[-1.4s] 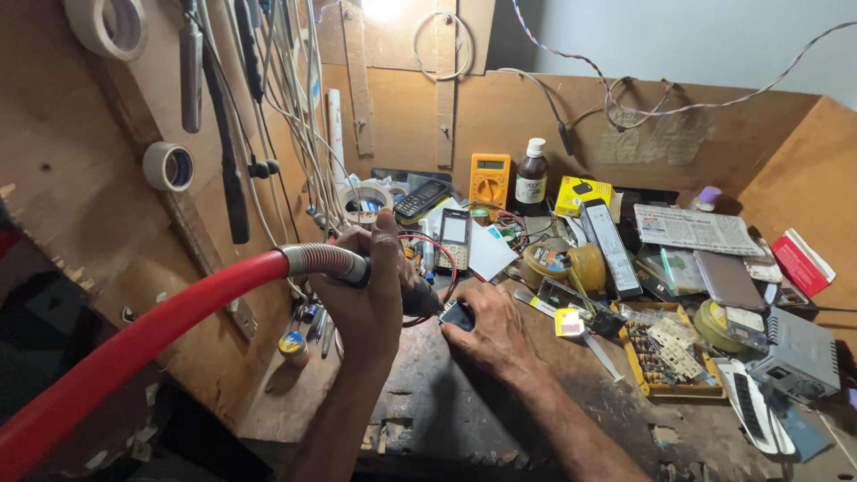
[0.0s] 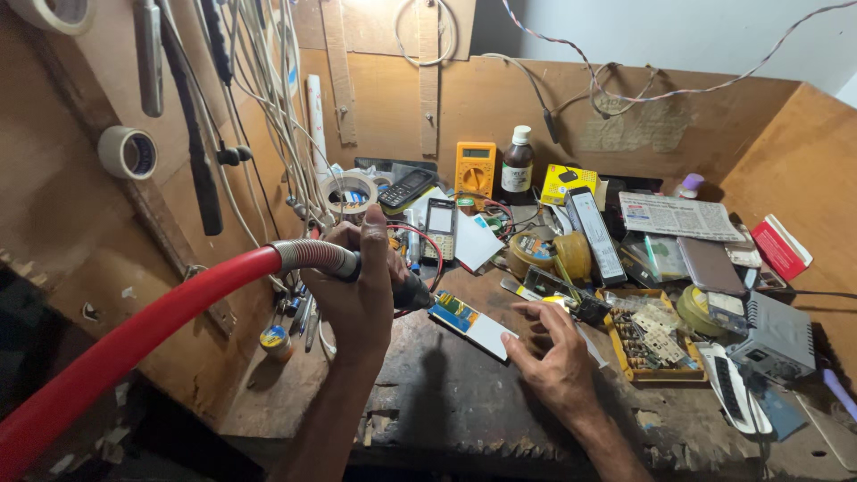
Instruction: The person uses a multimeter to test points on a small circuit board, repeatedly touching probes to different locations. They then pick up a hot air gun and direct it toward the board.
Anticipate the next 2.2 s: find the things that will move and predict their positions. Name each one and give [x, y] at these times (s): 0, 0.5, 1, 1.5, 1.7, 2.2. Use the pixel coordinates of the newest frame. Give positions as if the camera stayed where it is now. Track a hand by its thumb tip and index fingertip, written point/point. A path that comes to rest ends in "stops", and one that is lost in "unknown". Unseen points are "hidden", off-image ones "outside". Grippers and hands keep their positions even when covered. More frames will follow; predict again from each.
hot air gun with red hose: [368, 270] [365, 269] [372, 264] [393, 255] [400, 249] [470, 236]
small phone circuit board: [473, 325] [469, 325] [489, 308] [477, 313] [464, 315] [467, 330]
left hand: [378, 217]/[368, 256] [377, 216]/[372, 258] [384, 209]/[380, 253] [405, 199]/[401, 243] [417, 193]/[412, 235] [491, 185]/[486, 230]
right hand: [502, 339]/[513, 312] [478, 348]/[491, 319] [510, 302]/[515, 306] [482, 334]/[506, 325] [470, 336]/[482, 330] [473, 283]/[508, 214]

